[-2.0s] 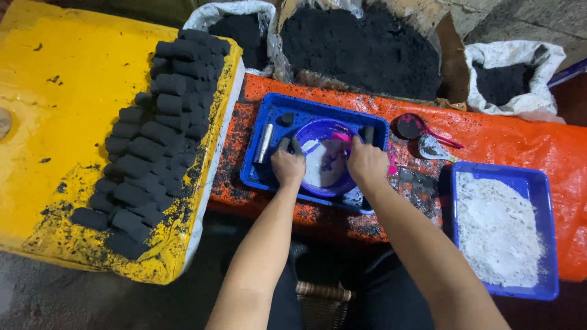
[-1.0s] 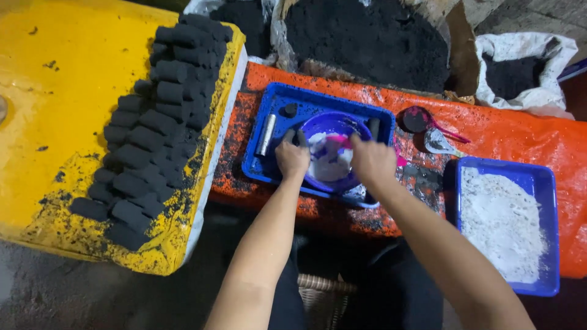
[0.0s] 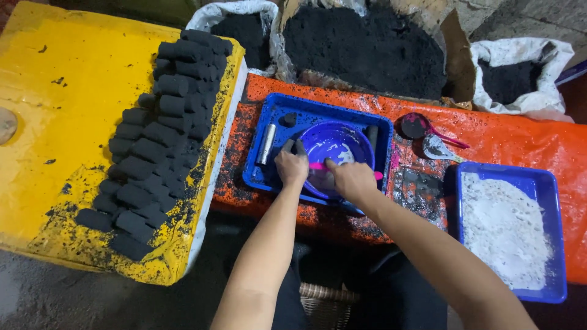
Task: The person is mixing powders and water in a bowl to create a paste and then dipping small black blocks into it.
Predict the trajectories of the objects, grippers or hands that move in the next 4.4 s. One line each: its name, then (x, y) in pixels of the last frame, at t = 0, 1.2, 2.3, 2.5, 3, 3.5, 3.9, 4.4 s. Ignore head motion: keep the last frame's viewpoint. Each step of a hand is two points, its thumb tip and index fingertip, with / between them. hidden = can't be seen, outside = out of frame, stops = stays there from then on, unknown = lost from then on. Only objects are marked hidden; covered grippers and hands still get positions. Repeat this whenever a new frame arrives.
bright pink plastic scoop: (324, 169) (355, 148) (336, 165) (337, 166) (343, 157) (351, 147) (355, 144) (356, 137)
left hand: (297, 143)/(296, 143) (301, 137)/(302, 141) (298, 140)/(298, 140) (299, 140)/(298, 140) (306, 151)/(299, 143) (299, 140)/(297, 138) stops
right hand: (341, 178)/(327, 164) (368, 151)/(366, 154) (352, 185)/(349, 161) (356, 191)/(349, 160) (365, 180)/(355, 149) (371, 172)/(365, 138) (380, 159)/(369, 134) (387, 154)/(377, 135)

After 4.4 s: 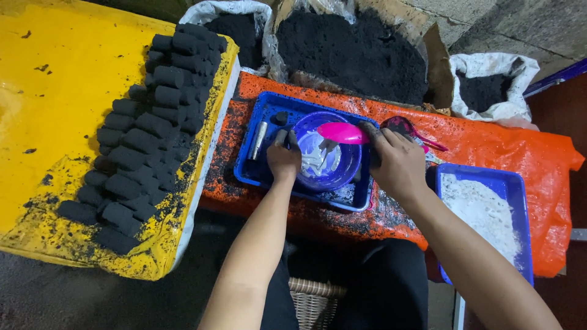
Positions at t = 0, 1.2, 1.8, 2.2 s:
bright pink plastic scoop: (349, 134) (337, 146) (320, 176) (346, 146)
right hand: (377, 150)/(369, 132) (363, 164)/(350, 142) (342, 196)/(334, 179) (357, 164)/(355, 147)

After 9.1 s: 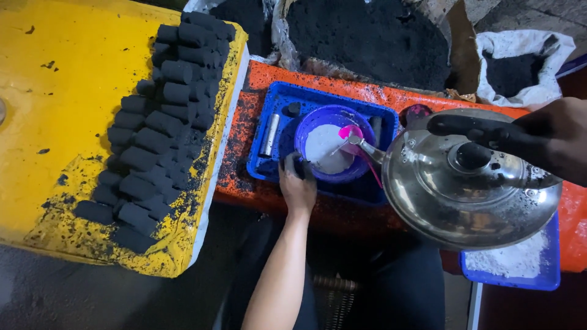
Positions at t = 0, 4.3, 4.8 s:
steel kettle with black handle: (471, 178) outside outside
left hand: (306, 159)/(300, 155) (327, 180)/(319, 175) (305, 180)/(302, 171)

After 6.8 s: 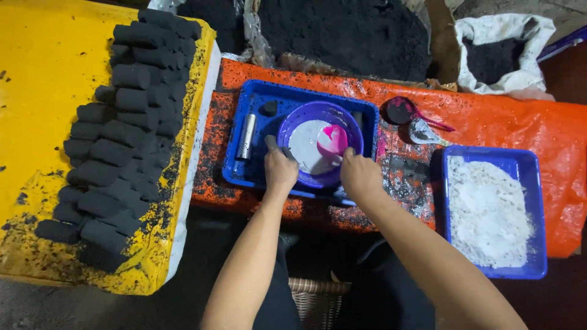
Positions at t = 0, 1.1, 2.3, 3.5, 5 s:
bright pink plastic scoop: (335, 143) (336, 118) (340, 129) (316, 158) (334, 160)
left hand: (286, 148)/(285, 144) (287, 152)/(281, 130) (287, 146)/(283, 128) (290, 141)/(290, 123) (289, 144)/(286, 127)
right hand: (350, 166)/(350, 160) (356, 140)/(351, 118) (358, 154)/(352, 132) (340, 171)/(331, 157) (347, 167)/(352, 167)

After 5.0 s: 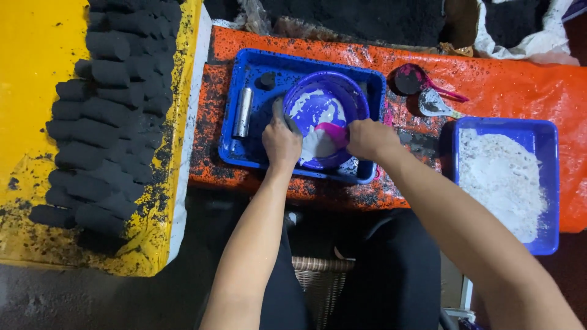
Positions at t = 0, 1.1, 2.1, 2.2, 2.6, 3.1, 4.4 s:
bright pink plastic scoop: (336, 135) (318, 151) (340, 152) (332, 154) (320, 147) (349, 101) (320, 130)
right hand: (350, 142)/(355, 141) (344, 165)/(334, 155) (367, 159)/(358, 152) (361, 163)/(350, 152) (343, 164)/(334, 146) (369, 119)/(366, 97) (344, 144)/(332, 129)

